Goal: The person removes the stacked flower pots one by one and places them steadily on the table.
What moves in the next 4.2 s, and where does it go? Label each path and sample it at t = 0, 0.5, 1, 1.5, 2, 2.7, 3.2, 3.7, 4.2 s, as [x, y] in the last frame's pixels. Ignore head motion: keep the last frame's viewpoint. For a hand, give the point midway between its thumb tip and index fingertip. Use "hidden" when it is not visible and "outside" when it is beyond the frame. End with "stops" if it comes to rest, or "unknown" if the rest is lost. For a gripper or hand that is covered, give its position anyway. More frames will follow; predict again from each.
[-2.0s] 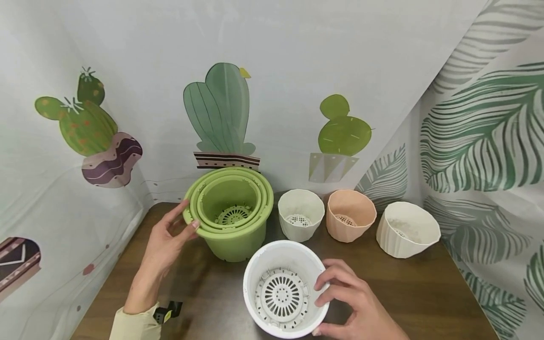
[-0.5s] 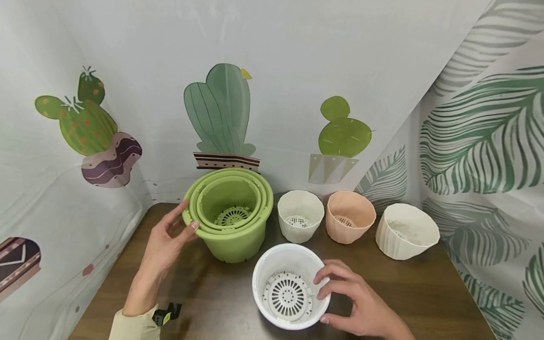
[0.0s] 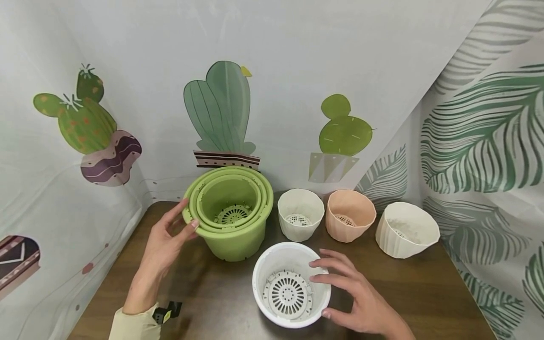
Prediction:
right hand: [318, 298] [319, 283] [311, 267] [297, 250] [280, 234] [256, 223] [243, 228] [240, 225] [239, 224]

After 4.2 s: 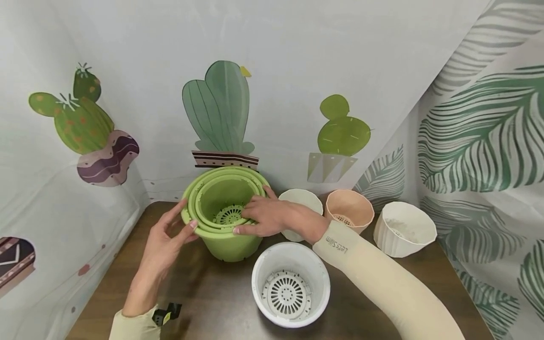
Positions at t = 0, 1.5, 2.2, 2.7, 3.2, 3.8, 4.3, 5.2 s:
small green flower pot with label: [228, 204] [229, 202] [229, 200] [228, 198] [229, 196] [229, 190] [231, 188] [238, 179]
right hand: [238, 224] [246, 229] [245, 229] [246, 225] [248, 217] [250, 210] [252, 206] [260, 201]

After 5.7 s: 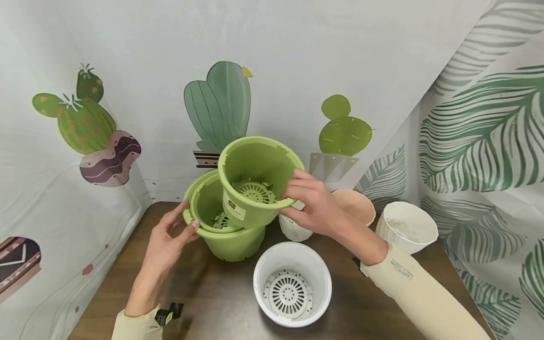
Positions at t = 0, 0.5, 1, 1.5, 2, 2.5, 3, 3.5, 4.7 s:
small green flower pot with label: [258, 182] [277, 190] [299, 197] [325, 207] [348, 218] [366, 229] [381, 240] [389, 254] [375, 276]
right hand: [280, 206] [296, 221] [317, 231] [343, 242] [365, 257] [384, 268] [400, 281] [406, 300] [384, 317]

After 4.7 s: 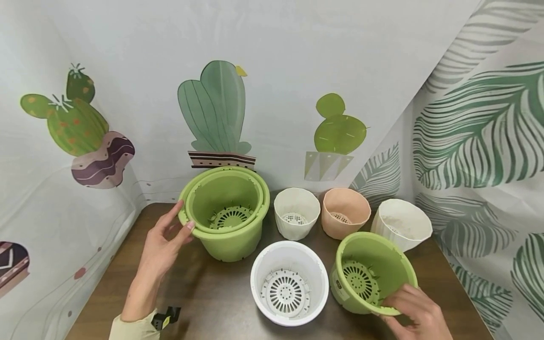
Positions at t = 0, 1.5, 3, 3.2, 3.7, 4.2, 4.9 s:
right hand: [381, 313] [370, 308] [367, 269] [362, 265] [341, 253] [319, 244] [288, 235]

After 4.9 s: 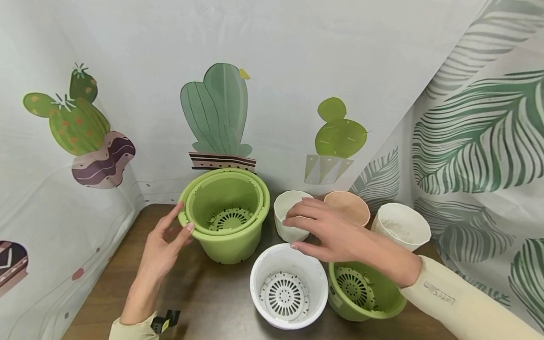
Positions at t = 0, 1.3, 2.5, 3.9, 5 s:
right hand: [289, 237] [239, 235] [237, 236] [239, 237] [241, 228]

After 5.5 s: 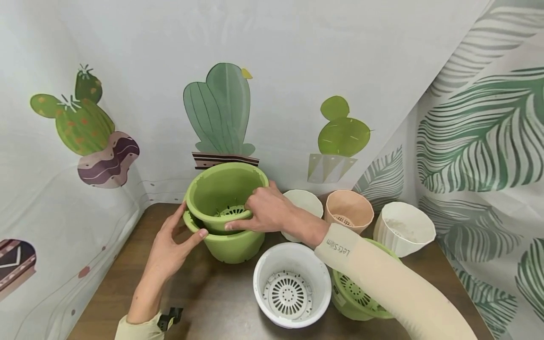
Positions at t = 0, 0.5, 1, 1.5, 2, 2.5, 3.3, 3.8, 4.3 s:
medium green flower pot: [228, 198] [230, 193] [231, 188] [234, 181] [244, 169] [264, 170] [313, 182] [339, 192] [370, 202]
right hand: [245, 224] [250, 214] [254, 207] [258, 201] [274, 194] [297, 208] [343, 229] [370, 242] [399, 257]

